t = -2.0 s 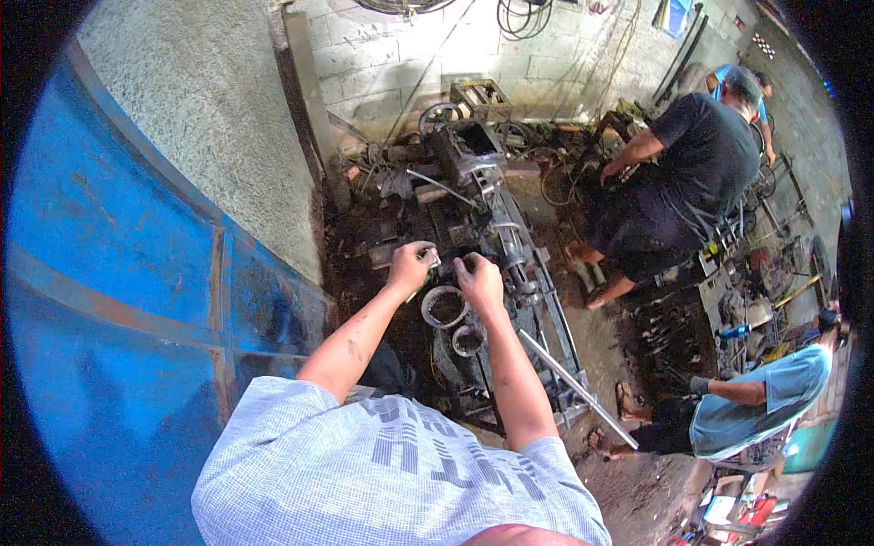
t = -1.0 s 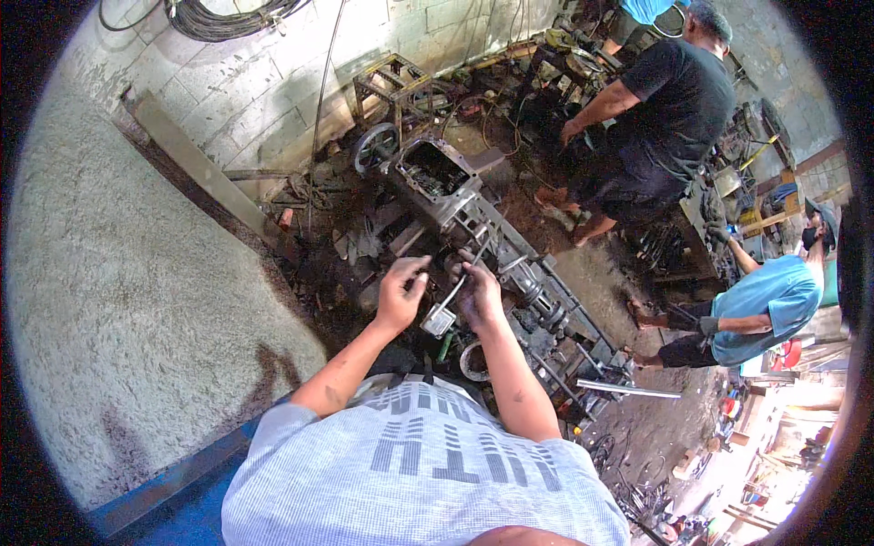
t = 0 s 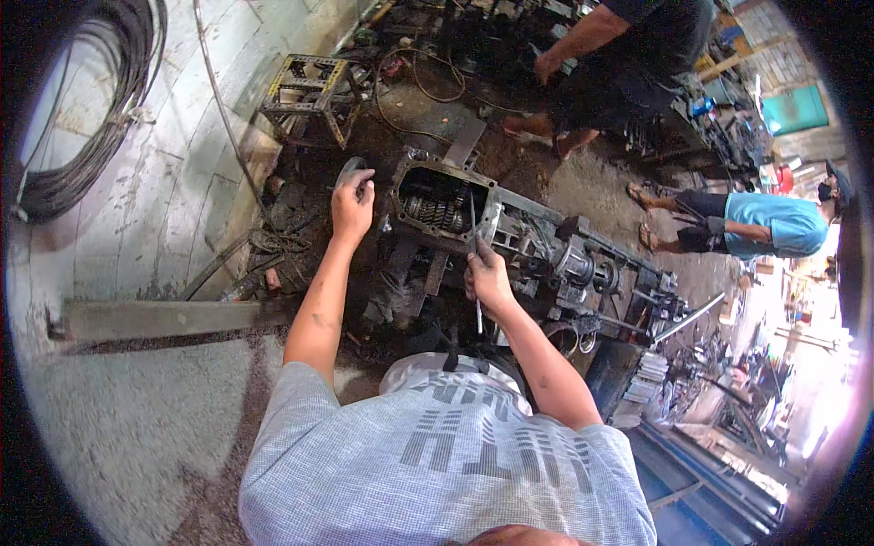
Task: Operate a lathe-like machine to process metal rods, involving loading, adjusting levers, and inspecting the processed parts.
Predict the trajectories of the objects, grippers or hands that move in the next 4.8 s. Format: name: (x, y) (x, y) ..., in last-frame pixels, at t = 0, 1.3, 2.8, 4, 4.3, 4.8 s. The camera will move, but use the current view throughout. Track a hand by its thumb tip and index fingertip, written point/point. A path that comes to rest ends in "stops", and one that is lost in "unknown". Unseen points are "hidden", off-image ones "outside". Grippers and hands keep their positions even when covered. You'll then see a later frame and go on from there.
thin metal rod: (477, 262) (485, 272) (516, 282) (555, 321) (541, 332) (526, 326)
left hand: (368, 180)/(369, 169) (371, 167)/(368, 153) (372, 201)/(365, 193) (538, 297)/(549, 286) (529, 310)/(533, 295) (495, 342)/(491, 336)
right hand: (469, 254)/(473, 233) (501, 299)/(501, 281) (523, 310)/(523, 306) (542, 295)/(539, 306) (550, 315)/(544, 308) (673, 297)/(675, 290)

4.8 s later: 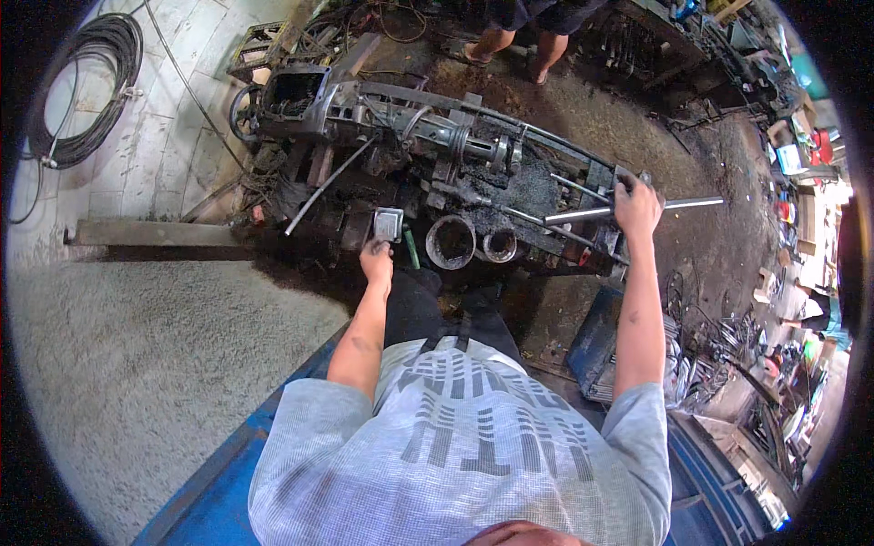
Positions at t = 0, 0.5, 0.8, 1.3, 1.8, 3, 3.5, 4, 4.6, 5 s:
sliding vise with long steel T-handle: (635, 207) (634, 207) (635, 207) (637, 205) (635, 220) (612, 214) (610, 212) (610, 205) stops
left hand: (386, 242)/(384, 238) (403, 247)/(406, 254) (414, 249)/(409, 248) (458, 141)/(451, 129) (477, 113)/(468, 118) (466, 99)/(464, 111) (465, 98)/(465, 110) (466, 98)/(464, 110) (475, 98)/(467, 110) (473, 97)/(467, 112)
right hand: (620, 184)/(626, 179) (614, 179)/(618, 181) (619, 183)/(622, 183) (609, 193)/(616, 190) (644, 207)/(644, 197) (622, 189)/(611, 186) stops

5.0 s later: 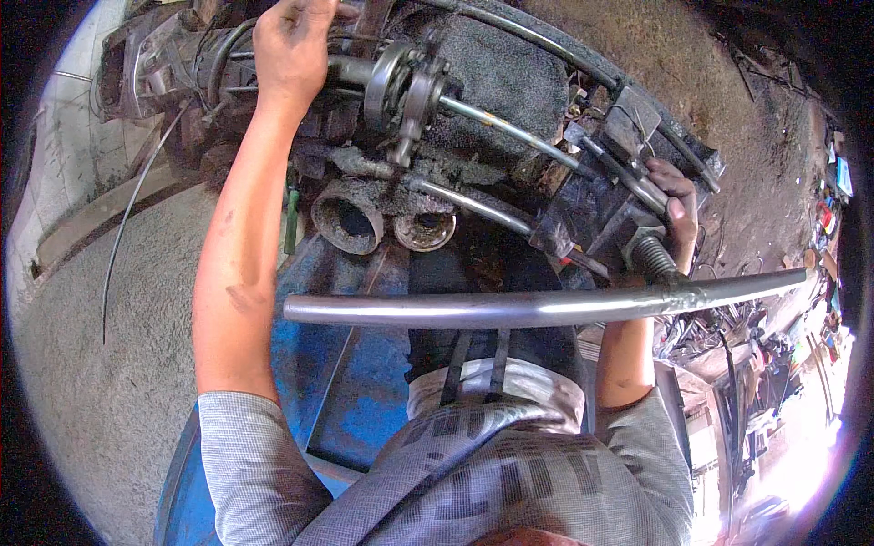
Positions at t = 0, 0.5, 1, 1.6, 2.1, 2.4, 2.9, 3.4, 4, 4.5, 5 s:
sliding vise with long steel T-handle: (615, 303) (629, 277) stops
small wooden-handled brush: hidden hidden (604, 207) (503, 248) (511, 141) (493, 120) (482, 153) (472, 173) (484, 166) (477, 217) (536, 264)
left hand: outside outside (327, 177)/(308, 150) (327, 223)/(300, 205) (344, 236)/(330, 209) (338, 234)/(327, 212) (317, 229)/(315, 202) (325, 226)/(326, 196) (341, 222)/(334, 197) (337, 225)/(333, 201) (340, 235)/(338, 213)
right hand: (669, 206)/(652, 177) (621, 282)/(639, 273) (570, 236)/(582, 250) (523, 269)/(519, 274) (503, 151)/(506, 123) (505, 156)/(508, 132) (496, 176)/(511, 166) (484, 212)/(497, 197) (493, 200)/(507, 175) (482, 223)/(493, 192) (534, 278)/(543, 275)

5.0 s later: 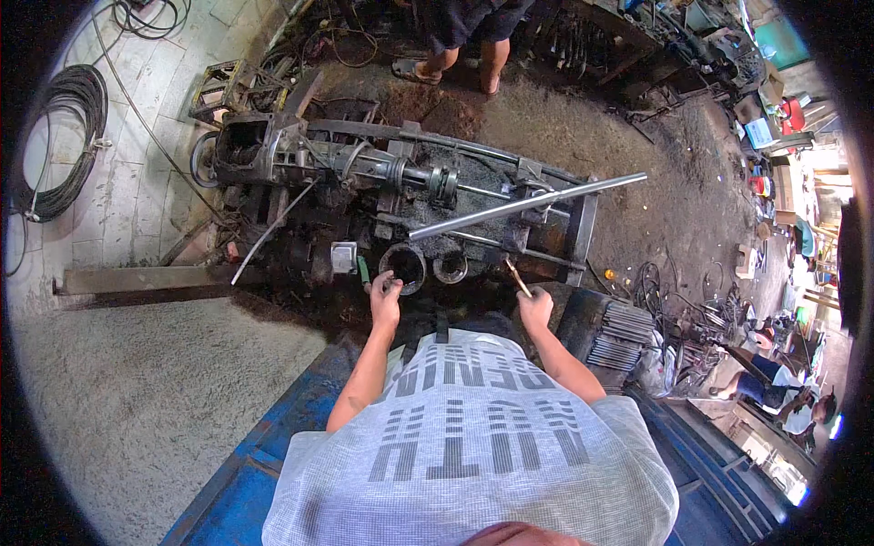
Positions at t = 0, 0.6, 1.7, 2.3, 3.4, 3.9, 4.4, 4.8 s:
small wooden-handled brush: (519, 280) (553, 258) stops
left hand: (398, 279)/(393, 270) (400, 280)/(394, 269) (379, 261)/(377, 252) (383, 262)/(386, 255) (382, 264)/(384, 258) stops
right hand: (521, 293)/(527, 293) (543, 269)/(539, 275) (526, 169)/(532, 175) (525, 170)/(533, 174) (525, 168)/(531, 174) (521, 168)/(529, 172) stops

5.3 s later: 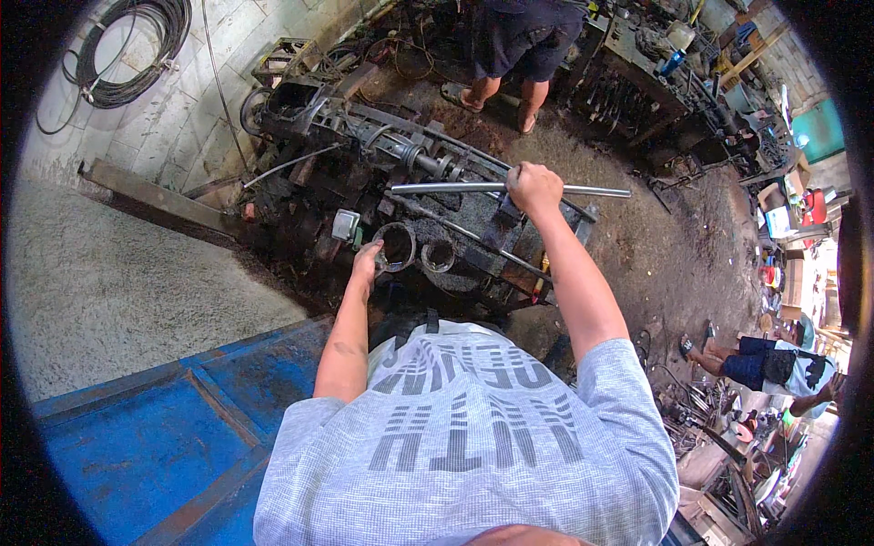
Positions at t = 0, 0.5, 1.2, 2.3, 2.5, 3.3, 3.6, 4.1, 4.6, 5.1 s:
thin metal rod: (291, 164) (291, 164) (291, 164) (291, 164) (291, 164) (291, 164) (291, 164) (291, 164) (301, 186) (284, 160)
green lever handle: (358, 238) (358, 238) (358, 238) (358, 238) (358, 238) (358, 252) (367, 255) (353, 253) stops
sliding vise with long steel T-handle: (523, 187) (523, 188) (521, 187) (519, 185) (522, 187) (512, 184) (499, 183) (493, 178) stops
left hand: (379, 243)/(383, 240) (379, 244)/(386, 240) (380, 245)/(384, 242) (379, 249)/(381, 243) (388, 241)/(379, 238) (373, 277)/(360, 268) (379, 277)/(370, 271) (310, 214)/(304, 208) (278, 175)/(281, 167) (288, 160)/(293, 144)
right hand: (517, 169)/(525, 179) (518, 170)/(524, 178) (513, 168)/(523, 177) (511, 166)/(518, 175) (514, 169)/(521, 177) (512, 169)/(520, 176) (490, 172)/(499, 177) (331, 192)/(345, 188) (324, 159)/(313, 158) (295, 155)/(292, 154)

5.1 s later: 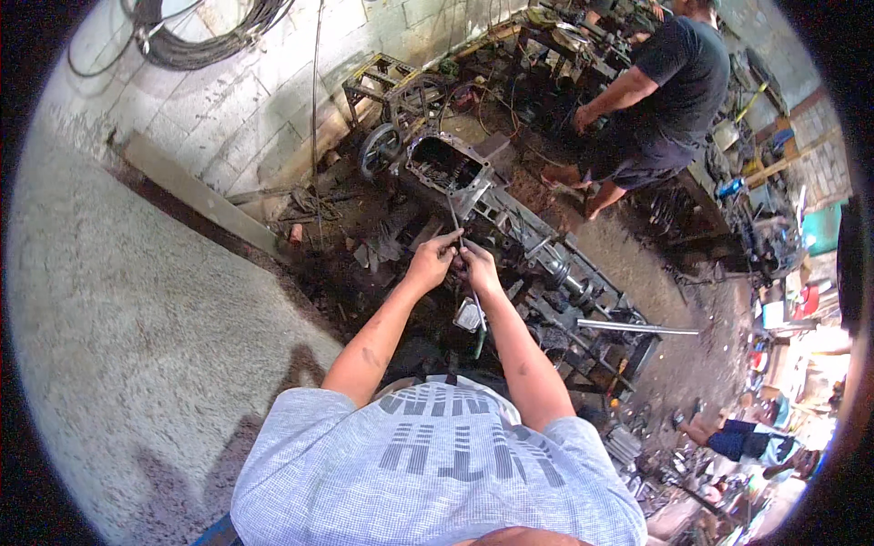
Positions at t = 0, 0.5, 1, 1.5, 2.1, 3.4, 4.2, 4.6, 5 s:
thin metal rod: (466, 259) (464, 226) (446, 216) (429, 206) (464, 218) (490, 172) (511, 160) stops
spoked metal handwheel: (381, 153) (381, 153) (387, 139) stops
left hand: (453, 250)/(460, 231) (451, 184)/(455, 180) (402, 138)/(404, 133) (409, 140)/(412, 131) (405, 147)/(407, 136) (410, 139)/(411, 129) (396, 146)/(398, 140) (392, 142)/(395, 136) (402, 137)/(405, 124)
right hand: (463, 247)/(453, 241) (460, 212)/(453, 212) (450, 213)/(448, 210) (438, 205)/(432, 206) (463, 229)/(464, 237) (496, 196)/(498, 197) (511, 179)/(504, 178) stops

